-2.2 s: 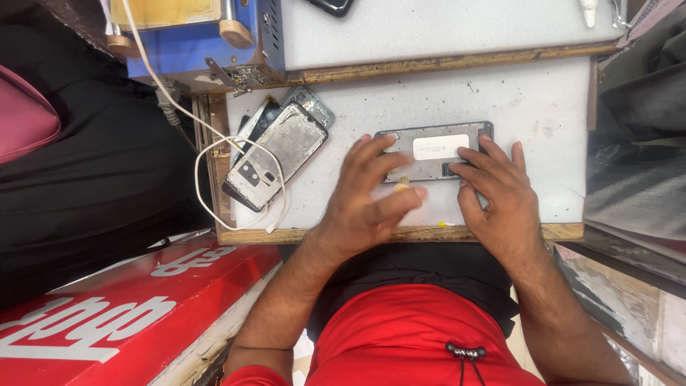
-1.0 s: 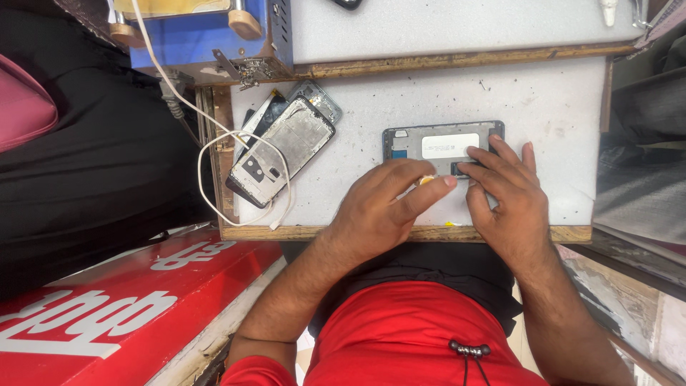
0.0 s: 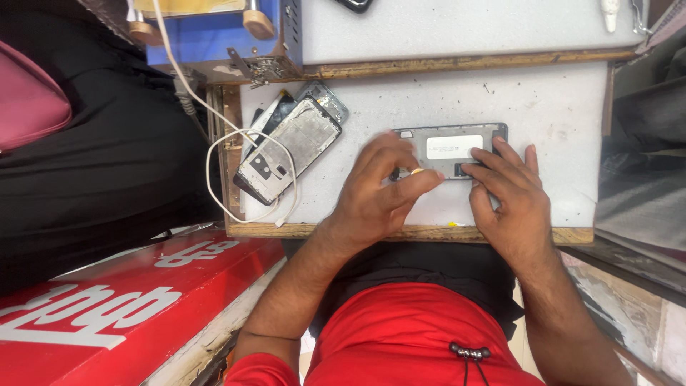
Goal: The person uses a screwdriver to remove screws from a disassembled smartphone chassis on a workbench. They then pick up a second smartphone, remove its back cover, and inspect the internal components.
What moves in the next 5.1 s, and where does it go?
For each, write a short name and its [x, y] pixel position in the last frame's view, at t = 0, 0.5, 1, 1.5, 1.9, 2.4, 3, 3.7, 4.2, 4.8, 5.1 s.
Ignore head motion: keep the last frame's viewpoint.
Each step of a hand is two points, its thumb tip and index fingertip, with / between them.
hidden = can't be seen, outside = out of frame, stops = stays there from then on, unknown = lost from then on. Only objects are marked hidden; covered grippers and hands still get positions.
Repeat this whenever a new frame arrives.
orange precision screwdriver: [417, 172] [417, 173] [424, 179] [424, 177] [421, 177] [426, 175] [423, 178] [428, 186] [424, 183] [428, 188] [417, 170]
left hand: [423, 185]/[441, 175] [420, 185]/[445, 176] [413, 190]/[457, 186] [408, 196]/[454, 185] [407, 199]/[455, 185] [409, 201]/[458, 187] [405, 202]/[451, 186] [420, 205]/[456, 194] [408, 206]/[450, 192] [415, 200]/[450, 194] [409, 188]/[435, 164]
right hand: [478, 185]/[465, 168] [478, 183]/[465, 167] [445, 192]/[446, 142] [431, 186]/[433, 147] [427, 188]/[431, 150] [423, 187]/[429, 143] [431, 194]/[425, 156] [427, 194]/[434, 155] [431, 194]/[425, 154] [431, 194]/[432, 160] [445, 178]/[451, 146]

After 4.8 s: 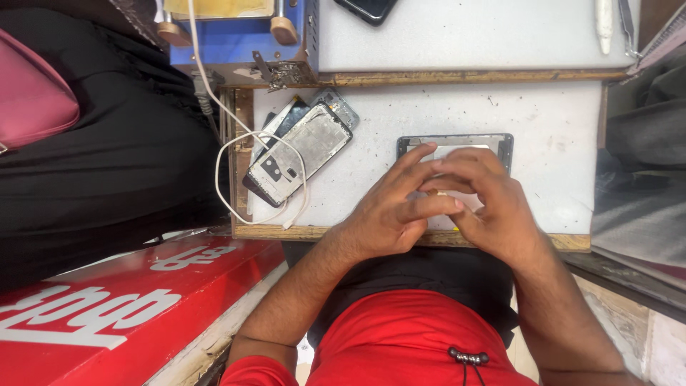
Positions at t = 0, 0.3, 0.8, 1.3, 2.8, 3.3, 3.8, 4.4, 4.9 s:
orange precision screwdriver: [437, 193] [427, 175] [382, 164] [388, 169] [382, 179] [385, 193] [389, 194] [397, 197] [400, 152]
left hand: [424, 205]/[462, 198] [417, 193]/[447, 170] [387, 176]/[342, 123] [395, 179]/[351, 132] [389, 191]/[350, 148] [396, 206]/[346, 171] [404, 204]/[351, 174] [418, 204]/[361, 185] [417, 158]/[388, 140]
right hand: [440, 199]/[442, 166] [454, 184]/[461, 153] [450, 203]/[447, 184] [439, 197]/[446, 189] [429, 205]/[433, 199] [442, 208]/[445, 205] [435, 204]/[448, 200] [432, 203]/[447, 193] [485, 180]/[480, 172]

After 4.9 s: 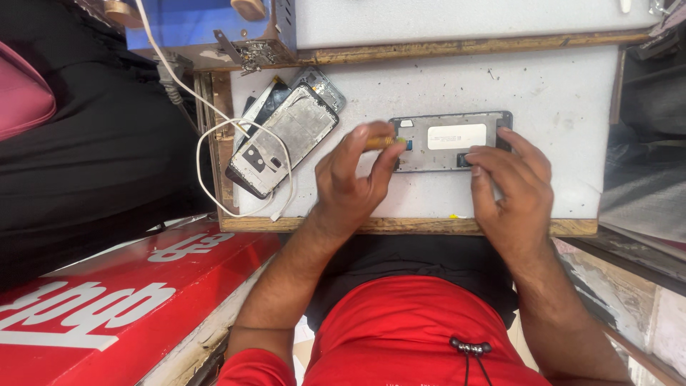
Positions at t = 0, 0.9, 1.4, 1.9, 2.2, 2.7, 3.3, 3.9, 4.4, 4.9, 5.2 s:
orange precision screwdriver: [383, 142] [426, 106] hidden hidden hidden hidden hidden [423, 90] [394, 137] [400, 151] [342, 157]
left hand: [404, 147]/[366, 130] [446, 123]/[441, 95] [459, 119]/[489, 84] [460, 109]/[496, 74] [456, 110]/[488, 71] [456, 112]/[477, 71] [461, 107]/[482, 72] [437, 93]/[422, 32] [412, 141]/[366, 89] [423, 152]/[375, 114] [359, 158]/[296, 129]
right hand: [481, 167]/[476, 158] [468, 170]/[468, 158] [470, 170]/[468, 158] [472, 169]/[470, 157] [470, 168]/[468, 155] [470, 167]/[467, 154] [471, 167]/[467, 154] [472, 168]/[468, 156] [450, 173]/[456, 161] [456, 165]/[461, 164] [489, 174]/[490, 174]

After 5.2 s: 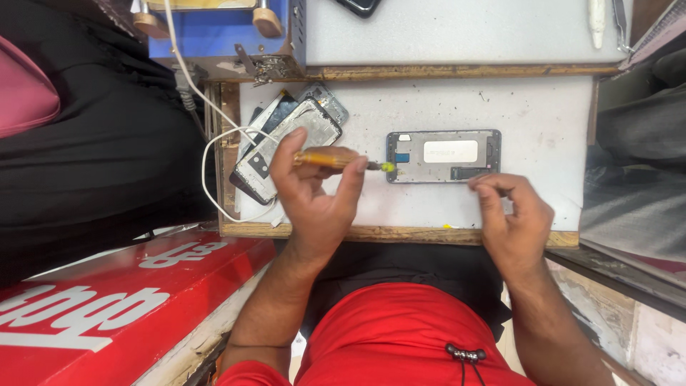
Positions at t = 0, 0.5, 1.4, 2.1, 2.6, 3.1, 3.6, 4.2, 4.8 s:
orange precision screwdriver: [345, 162] [390, 202] [387, 202] [393, 201] [381, 182] [399, 187] [392, 190] [404, 176] [406, 183]
left hand: [361, 164]/[304, 135] [403, 209]/[366, 180] [404, 207]/[366, 183] [415, 205]/[379, 187] [395, 184]/[371, 170] [401, 195]/[429, 184] [401, 191]/[428, 174] [408, 196]/[425, 179] [414, 209]/[426, 191]
right hand: [481, 182]/[481, 182] [421, 212]/[429, 205] [422, 209]/[430, 203] [418, 212]/[434, 188] [488, 196]/[478, 180] [471, 192]/[461, 182] [476, 132]/[474, 120] [475, 152]/[469, 134] [448, 175]/[446, 149]

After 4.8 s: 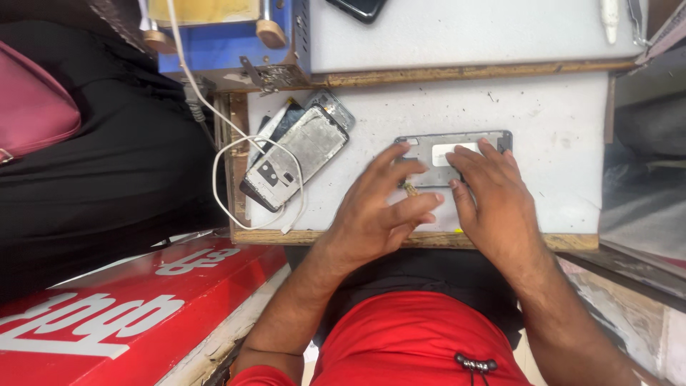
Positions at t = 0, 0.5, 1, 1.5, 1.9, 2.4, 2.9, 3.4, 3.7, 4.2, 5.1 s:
orange precision screwdriver: [411, 191] [405, 195] [392, 190] [396, 186] [400, 189] [402, 192] [407, 195] [380, 183] [325, 171] [349, 172] [368, 142]
left hand: [419, 216]/[429, 199] [408, 203]/[439, 197] [403, 195]/[426, 183] [405, 190]/[417, 177] [400, 201]/[421, 189] [406, 203]/[420, 194] [410, 204]/[431, 199] [387, 187]/[373, 173] [342, 169]/[300, 153] [365, 172]/[329, 157] [379, 143]/[329, 107]
right hand: [454, 182]/[451, 156] [452, 185]/[450, 160] [451, 184]/[448, 158] [460, 180]/[454, 154] [414, 198]/[397, 182] [412, 202]/[399, 184] [409, 199]/[403, 189] [429, 187]/[430, 168] [461, 183]/[458, 174] [470, 186]/[466, 180] [470, 189]/[467, 182]

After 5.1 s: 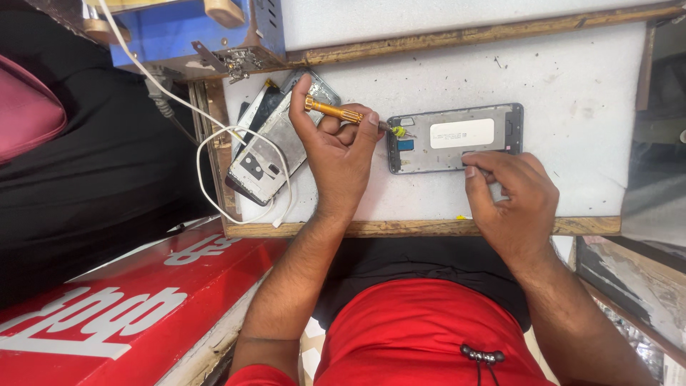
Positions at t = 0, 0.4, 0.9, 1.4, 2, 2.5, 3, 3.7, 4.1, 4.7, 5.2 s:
orange precision screwdriver: [356, 118] [357, 118] [389, 134] [403, 131] [408, 119] hidden hidden hidden hidden hidden hidden
left hand: [369, 119]/[309, 79] [370, 118]/[312, 80] [407, 141]/[398, 125] [427, 142]/[437, 116] [432, 132]/[410, 99] [414, 139]/[429, 114] [408, 136]/[434, 104] [398, 143]/[446, 101] [398, 150]/[445, 108] [395, 141]/[441, 104] [400, 144]/[445, 109]
right hand: [474, 168]/[471, 160] [474, 168]/[471, 160] [472, 166]/[469, 156] [468, 166]/[467, 157] [470, 164]/[468, 154] [468, 161]/[466, 152] [457, 154]/[460, 120] [420, 146]/[408, 118] [419, 136]/[422, 116] [418, 143]/[406, 120] [418, 138]/[408, 119]

